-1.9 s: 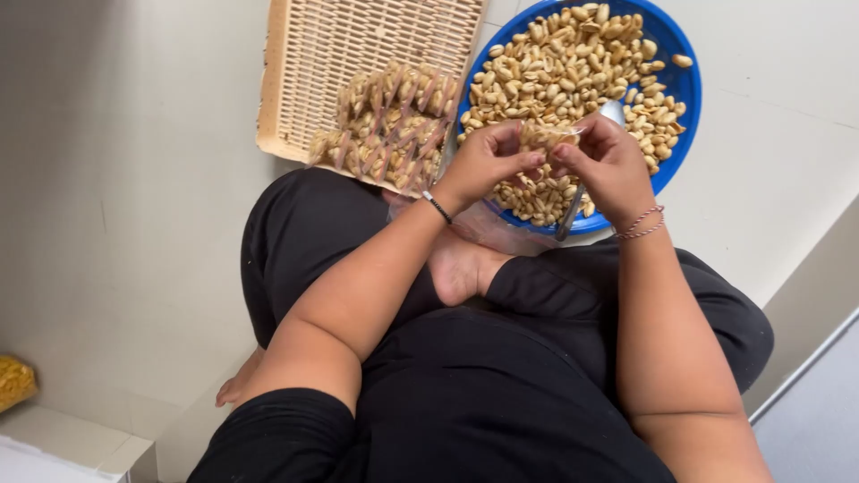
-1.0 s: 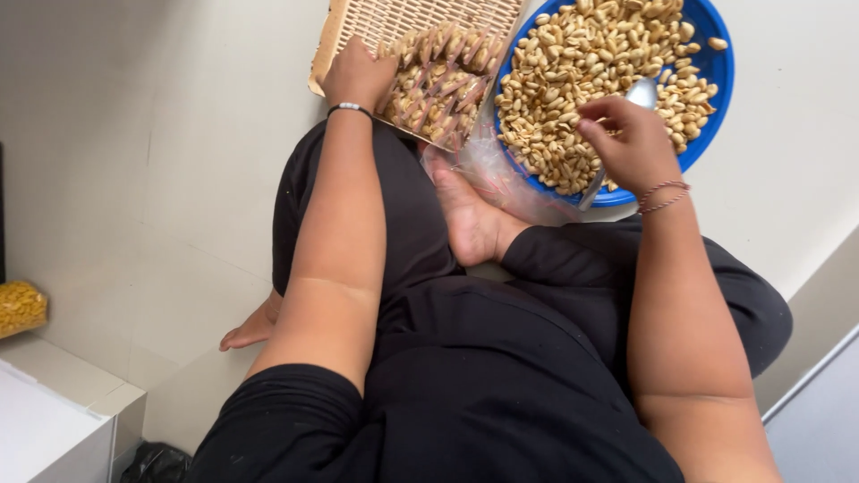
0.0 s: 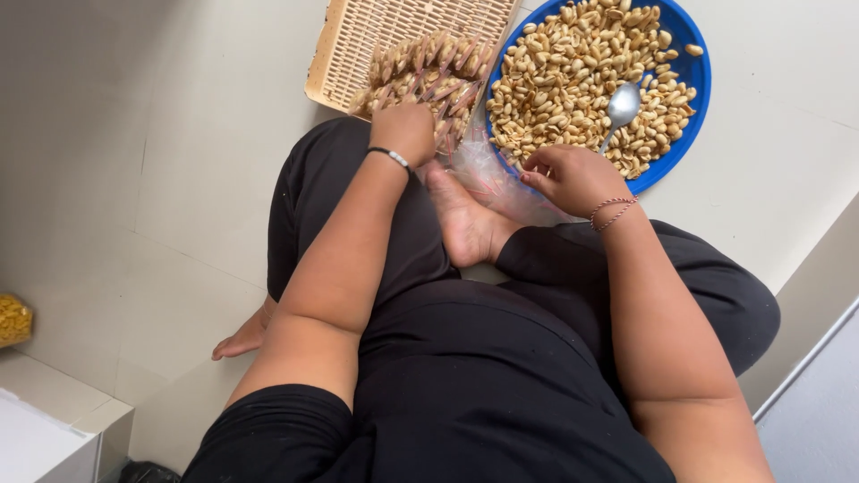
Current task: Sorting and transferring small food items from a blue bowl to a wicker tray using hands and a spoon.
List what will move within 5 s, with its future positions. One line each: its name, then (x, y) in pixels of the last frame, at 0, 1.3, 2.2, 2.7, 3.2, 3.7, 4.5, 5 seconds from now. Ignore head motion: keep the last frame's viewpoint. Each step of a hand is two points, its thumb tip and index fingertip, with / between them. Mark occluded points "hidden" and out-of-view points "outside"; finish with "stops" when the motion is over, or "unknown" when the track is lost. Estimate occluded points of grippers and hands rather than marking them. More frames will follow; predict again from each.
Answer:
small clear zip bag for peanuts: hidden (577, 109) (578, 113) (571, 119) (577, 107) (575, 108) (550, 96) (542, 82)
metal spoon: (612, 130) (612, 130) (612, 130) (612, 130) (612, 130) (612, 130) (612, 130) (609, 152)
left hand: (429, 129)/(422, 136) (575, 108)/(574, 108) (573, 116)/(568, 122) (559, 123)/(546, 134) (579, 127)/(586, 77) (576, 123)/(586, 73) (565, 112)/(575, 68) (557, 107)/(563, 57)
right hand: (528, 178)/(533, 173) (579, 107)/(577, 104) (582, 120)/(585, 119) (588, 117)/(584, 127) (587, 117)/(582, 104) (593, 117)/(584, 103) (629, 149)/(629, 133) (603, 213)/(589, 205)

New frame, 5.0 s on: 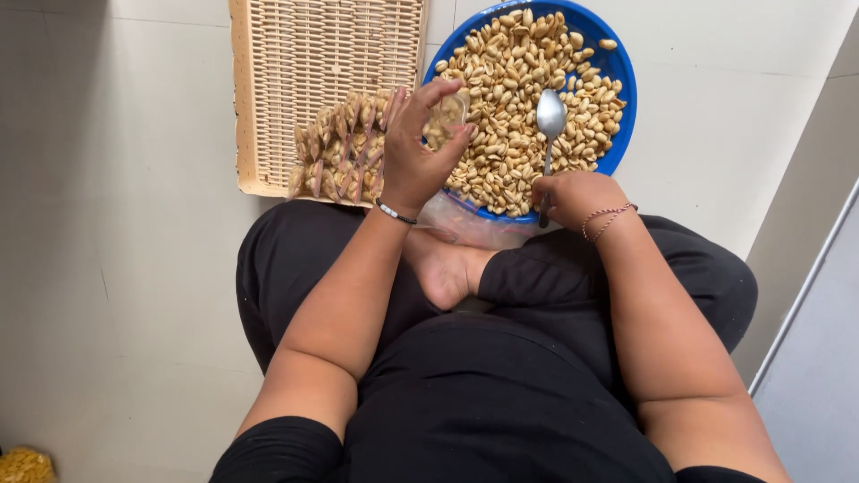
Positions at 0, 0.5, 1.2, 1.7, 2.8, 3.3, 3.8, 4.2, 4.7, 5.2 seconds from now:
small clear zip bag for peanuts: (448, 114) (460, 133) (426, 152) (427, 190) (450, 157) (475, 144) (474, 143) (473, 141) (477, 141) (492, 154)
metal spoon: (549, 152) (556, 125) (611, 143) (585, 164) (609, 107) (584, 111) (585, 108) (582, 110) (583, 107) (556, 126)
left hand: (471, 132)/(458, 88) (478, 148)/(470, 107) (449, 165)/(435, 125) (447, 206)/(435, 169) (475, 170)/(460, 130) (485, 160)/(485, 121) (486, 157)/(484, 117) (484, 156)/(480, 111) (483, 159)/(479, 117) (491, 169)/(497, 130)
right hand: (558, 212)/(543, 207) (568, 167)/(563, 148) (652, 89)/(631, 127) (613, 110)/(595, 136) (643, 83)/(631, 93) (614, 80)/(594, 102) (640, 68)/(597, 95) (638, 66)/(592, 96) (654, 64)/(600, 92) (594, 83)/(563, 116)

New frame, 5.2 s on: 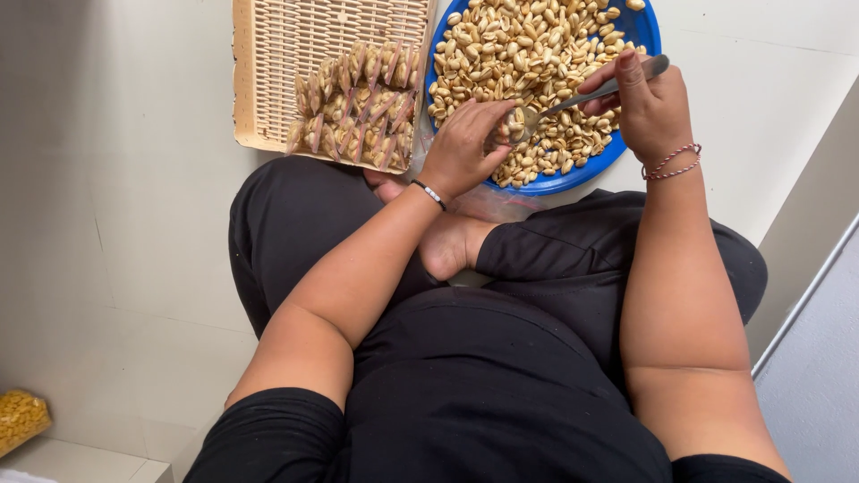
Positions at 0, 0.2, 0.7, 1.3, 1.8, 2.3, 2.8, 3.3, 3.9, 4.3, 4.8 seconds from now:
metal spoon: (580, 99) (576, 105) (546, 139) (544, 149) (675, 76) (640, 83) (639, 81) (641, 83) (623, 97) (605, 104) (562, 139)
right hand: (627, 52)/(586, 89) (615, 66)/(586, 91) (541, 150)/(546, 141) (526, 174)/(550, 158) (745, 51)/(696, 67) (705, 35)/(653, 70) (720, 32)/(654, 70) (740, 37)/(659, 71) (707, 60)/(635, 84) (650, 82)/(608, 99) (560, 168)/(563, 146)

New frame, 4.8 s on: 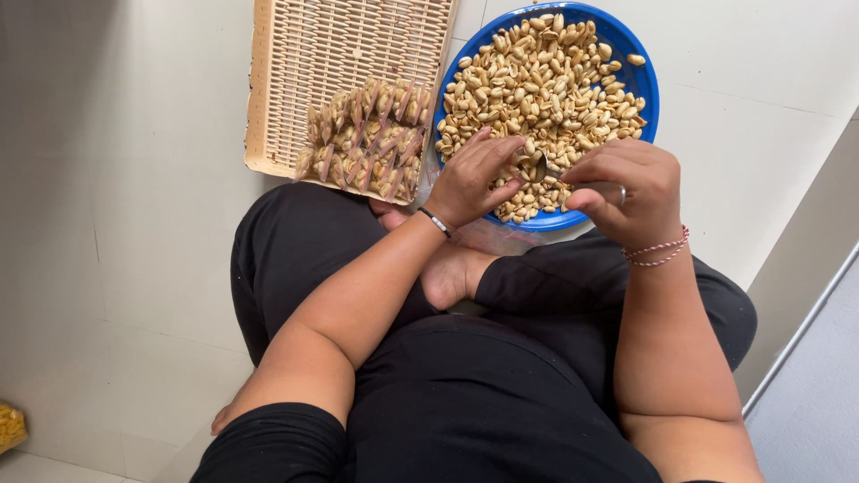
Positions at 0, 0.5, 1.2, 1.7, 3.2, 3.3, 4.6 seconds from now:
metal spoon: (568, 177) (571, 183) (545, 185) (538, 180) (639, 123) (606, 118) (605, 145)
right hand: (566, 204)/(567, 183) (571, 221)/(578, 192) (537, 216)/(548, 192) (530, 206)/(539, 187) (701, 97)/(662, 109) (664, 93)/(628, 111) (653, 125)/(611, 139)

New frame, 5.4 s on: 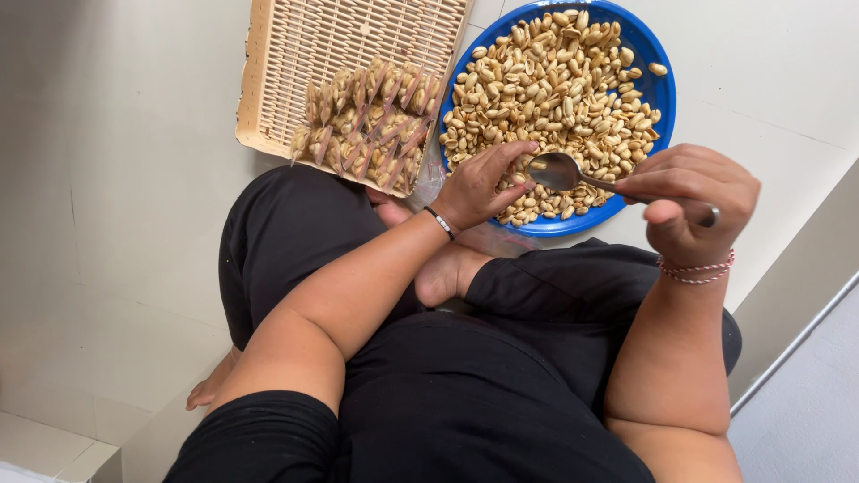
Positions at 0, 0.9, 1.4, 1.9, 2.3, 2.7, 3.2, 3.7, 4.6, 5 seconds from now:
metal spoon: (608, 186) (575, 195) (567, 195) (655, 150) (610, 151) (600, 149) (614, 158) stops
left hand: (528, 186)/(532, 143) (523, 189)/(531, 146) (527, 183)/(529, 143) (522, 187)/(523, 134) (525, 196)/(525, 136) (510, 173)/(520, 142) (505, 155)/(504, 122) (509, 152)/(504, 133) (509, 161)/(507, 132) (505, 143)/(507, 128)
right hand: (638, 215)/(623, 190) (565, 223)/(582, 203) (561, 228)/(569, 204) (738, 147)/(685, 139) (661, 134)/(652, 147) (649, 158)/(636, 177) (524, 174)/(527, 157) (519, 168)/(521, 163) (527, 157)/(527, 161) (522, 160)/(525, 156)

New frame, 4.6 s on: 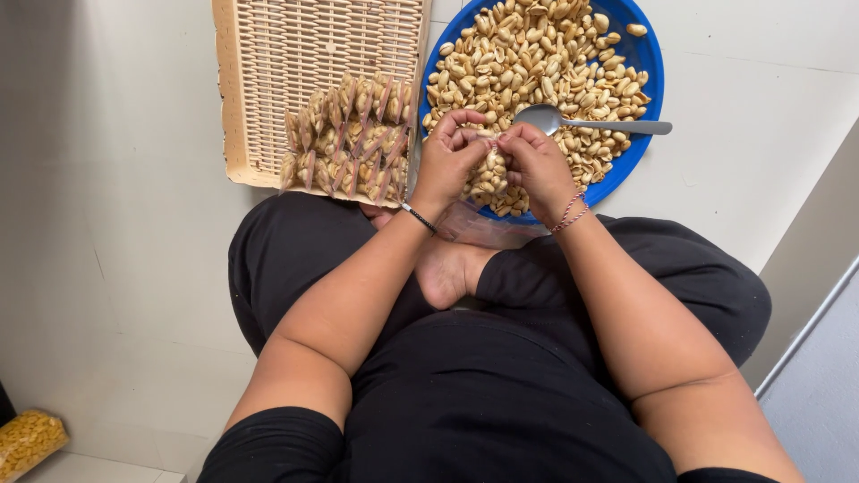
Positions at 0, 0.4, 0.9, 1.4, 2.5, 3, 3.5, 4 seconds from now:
small clear zip bag for peanuts: (489, 164) (486, 157) (489, 156) (491, 156) (495, 139) (503, 141) (499, 122) (504, 127)
left hand: (487, 147)/(480, 119) (477, 131)/(477, 116) (490, 135)/(493, 131) (487, 138)/(489, 135) (509, 162)/(508, 105) (517, 163)/(506, 124) (495, 133)/(489, 107) (509, 150)/(501, 125)
right hand: (503, 141)/(504, 145) (497, 145)/(500, 141) (500, 140)/(503, 135) (498, 143)/(502, 139) (496, 142)/(502, 140) (525, 121)/(521, 124) (495, 148)/(506, 120) (492, 143)/(521, 137)

